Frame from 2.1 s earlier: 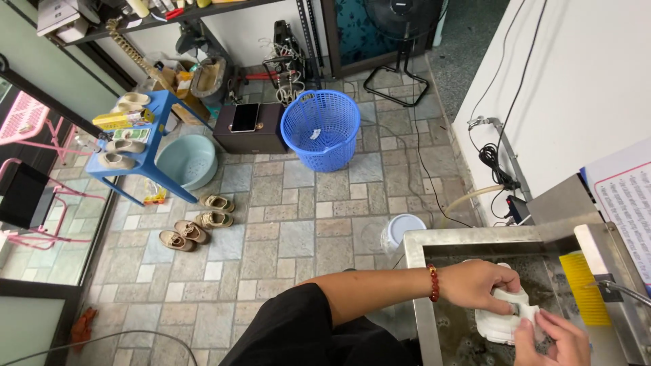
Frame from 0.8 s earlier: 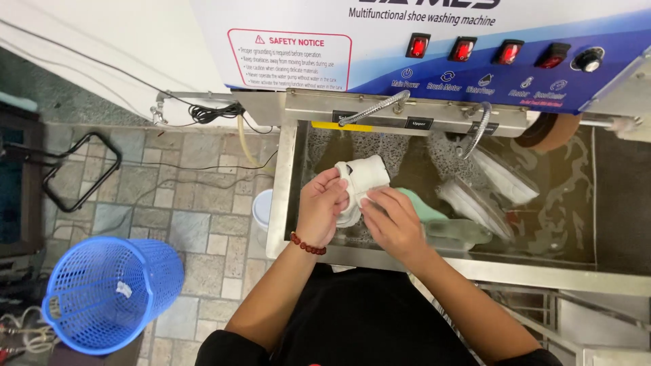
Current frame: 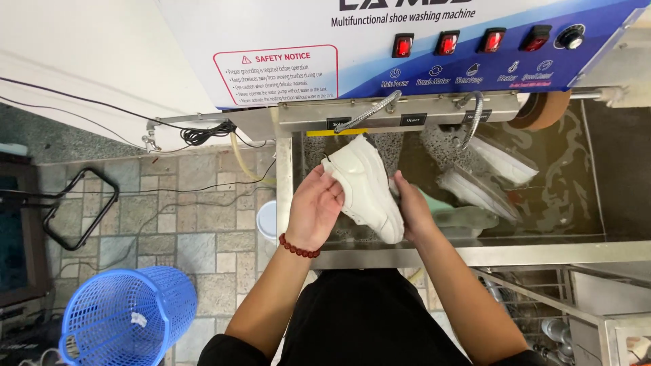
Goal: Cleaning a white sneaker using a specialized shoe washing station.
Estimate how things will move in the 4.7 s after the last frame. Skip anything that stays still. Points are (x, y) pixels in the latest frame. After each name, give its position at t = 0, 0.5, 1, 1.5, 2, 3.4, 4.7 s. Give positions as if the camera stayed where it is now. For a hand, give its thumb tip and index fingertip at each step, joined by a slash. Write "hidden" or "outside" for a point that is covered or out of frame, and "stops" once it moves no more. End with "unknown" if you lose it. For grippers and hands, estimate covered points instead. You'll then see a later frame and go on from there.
white sneaker with black sole: (364, 189) (382, 196) (382, 193) (383, 198) (373, 198) (379, 198) (355, 218)
small white sponge: (394, 187) (424, 170) (399, 211) (401, 209) (390, 206) (446, 197) (442, 201)
left hand: (324, 175)/(331, 170) (352, 193)/(373, 191) (358, 214)/(386, 202) (356, 223)/(383, 206) (351, 226)/(372, 196) (338, 229)/(363, 184) (371, 230)/(373, 207)
right hand: (398, 173)/(378, 179) (430, 172)/(429, 158) (393, 221)/(403, 211) (397, 222)/(405, 212) (384, 215)/(399, 202) (449, 202)/(448, 191) (436, 209)/(452, 201)

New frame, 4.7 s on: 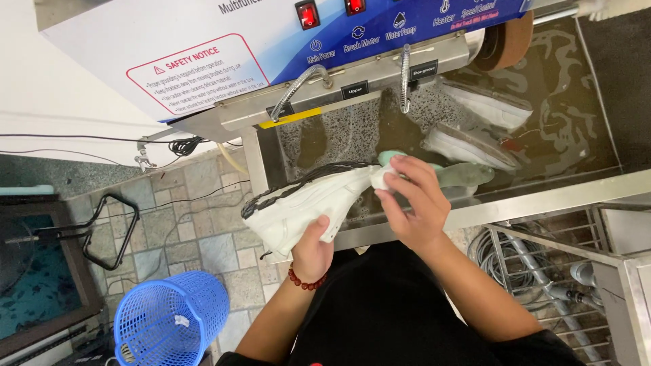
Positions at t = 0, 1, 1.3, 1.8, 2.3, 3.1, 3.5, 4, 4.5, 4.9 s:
white sneaker with black sole: (307, 206) (312, 215) (316, 216) (313, 221) (312, 214) (307, 213) (311, 212) (323, 213) (336, 205) (335, 203)
small white sponge: (381, 178) (357, 184) (364, 185) (376, 186) (387, 188) (367, 187) (364, 189) (349, 206) (357, 200) (356, 197)
left hand: (323, 217)/(328, 192) (345, 227)/(343, 203) (345, 227)/(349, 209) (347, 234)/(347, 216) (324, 227)/(334, 204) (326, 227)/(336, 201) (326, 224)/(343, 221) (356, 227)/(364, 219) (360, 219)/(362, 204) (362, 218)/(365, 204)
right hand: (379, 188)/(389, 177) (362, 191)/(361, 185) (358, 196)/(357, 190) (343, 208)/(341, 200) (393, 190)/(393, 184) (370, 190)/(377, 191) (366, 194)/(370, 191) (352, 208)/(356, 207) (360, 202)/(365, 204) (358, 199)/(363, 202)

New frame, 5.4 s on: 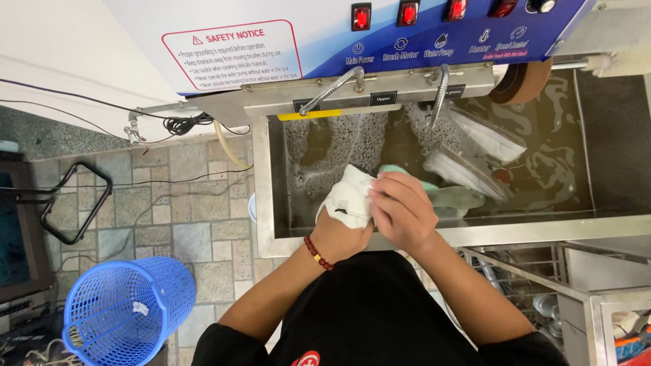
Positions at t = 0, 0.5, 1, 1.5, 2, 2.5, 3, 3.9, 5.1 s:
white sneaker with black sole: (349, 197) (346, 199) (346, 204) (350, 201) (362, 196) (343, 192) (334, 200) (330, 203) (457, 164)
small white sponge: (371, 189) (371, 194) (365, 192) (383, 201) (393, 189) (379, 192) hidden hidden (372, 155)
left hand: (375, 218)/(378, 204) (365, 219)/(369, 203) (371, 225)/(374, 206) (366, 225)/(372, 204) (367, 220)/(373, 199) (371, 224)/(369, 210) (356, 240)/(351, 226) (335, 218)/(336, 210) (444, 130)/(446, 129)
right hand: (370, 191)/(378, 195) (372, 196)/(376, 198) (363, 195)/(366, 196) (383, 205)/(388, 206) (396, 189)/(396, 181) (383, 200)/(383, 195) (383, 182)/(387, 177) (354, 235)/(355, 183) (456, 137)/(445, 139)

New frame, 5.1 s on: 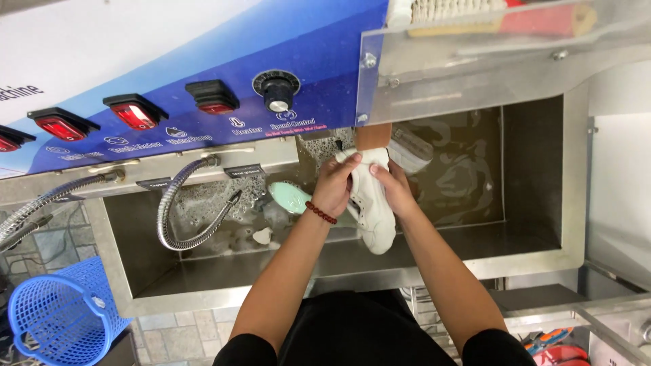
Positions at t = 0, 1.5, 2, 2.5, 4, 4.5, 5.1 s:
white sneaker with black sole: (372, 199) (375, 177) (368, 174) (370, 175) (361, 168) (363, 173) (369, 174)
left hand: (358, 157)/(363, 154) (350, 127)/(356, 124) (355, 135)/(362, 130) (352, 122)/(357, 124) (359, 131)/(365, 128) (352, 123)/(356, 123) (352, 129)/(357, 126)
right hand: (374, 165)/(369, 155) (377, 143)/(364, 140) (374, 150)/(368, 137) (377, 138)/(363, 139) (370, 149)/(367, 129) (370, 138)/(364, 132) (378, 143)/(365, 138)

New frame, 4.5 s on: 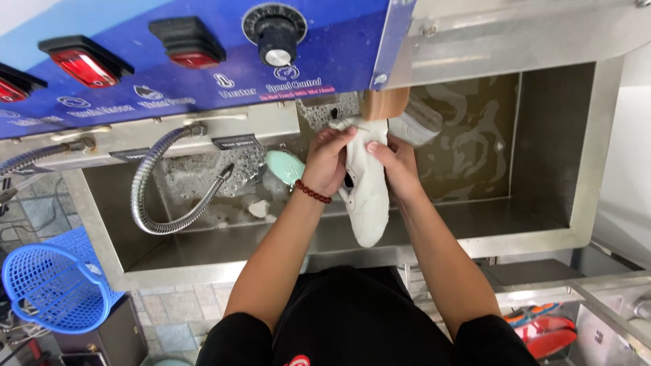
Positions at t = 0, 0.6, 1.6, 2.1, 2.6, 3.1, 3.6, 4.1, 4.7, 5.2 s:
white sneaker with black sole: (366, 183) (373, 185) (369, 169) (389, 176) (403, 179) (404, 178) (397, 186) (392, 203) (410, 173) (417, 171)
left hand: (351, 130)/(356, 129) (351, 137)/(357, 133) (368, 170)/(370, 170) (366, 136)/(369, 141) (367, 134)/(373, 130) (363, 130)/(370, 126) (367, 152)/(379, 145) (380, 201)/(363, 153) (388, 143)/(374, 125) (391, 133)/(374, 122)
right hand: (372, 146)/(367, 137) (380, 152)/(368, 144) (386, 175)/(377, 130) (395, 114)/(376, 128) (396, 114)/(381, 119) (397, 115)/(383, 128) (400, 128)/(385, 153) (409, 191)/(386, 160) (396, 120)/(395, 121) (401, 114)/(394, 122)

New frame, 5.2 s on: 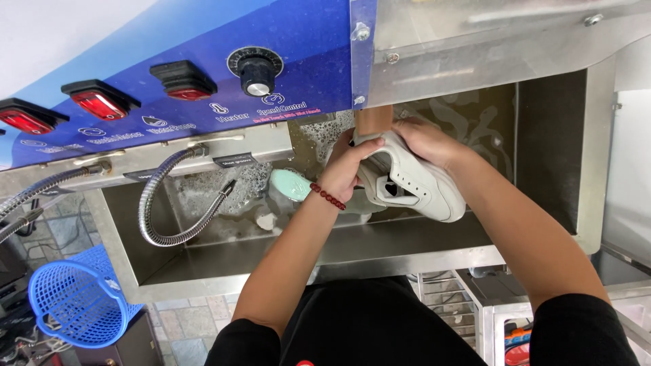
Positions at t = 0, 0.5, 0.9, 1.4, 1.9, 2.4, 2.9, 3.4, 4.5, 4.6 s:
white sneaker with black sole: (411, 178) (408, 181) (379, 170) (380, 169) (374, 175) (369, 175) (375, 183) (358, 183) stops
left hand: (380, 142)/(367, 132) (384, 147)/(363, 131) (388, 175)/(364, 135) (382, 160)/(369, 129) (389, 156)/(370, 126) (388, 154)/(370, 131) (373, 171)/(376, 142) (370, 151)/(375, 148) (364, 159)/(373, 147) (366, 161)/(373, 147)
right hand: (392, 123)/(387, 130) (394, 121)/(387, 131) (396, 166)/(390, 147) (375, 177)/(393, 132) (372, 178)/(382, 134) (370, 182)/(373, 159) (398, 171)/(383, 158) (391, 154)/(393, 129) (385, 154)/(384, 131) (387, 156)/(387, 132)

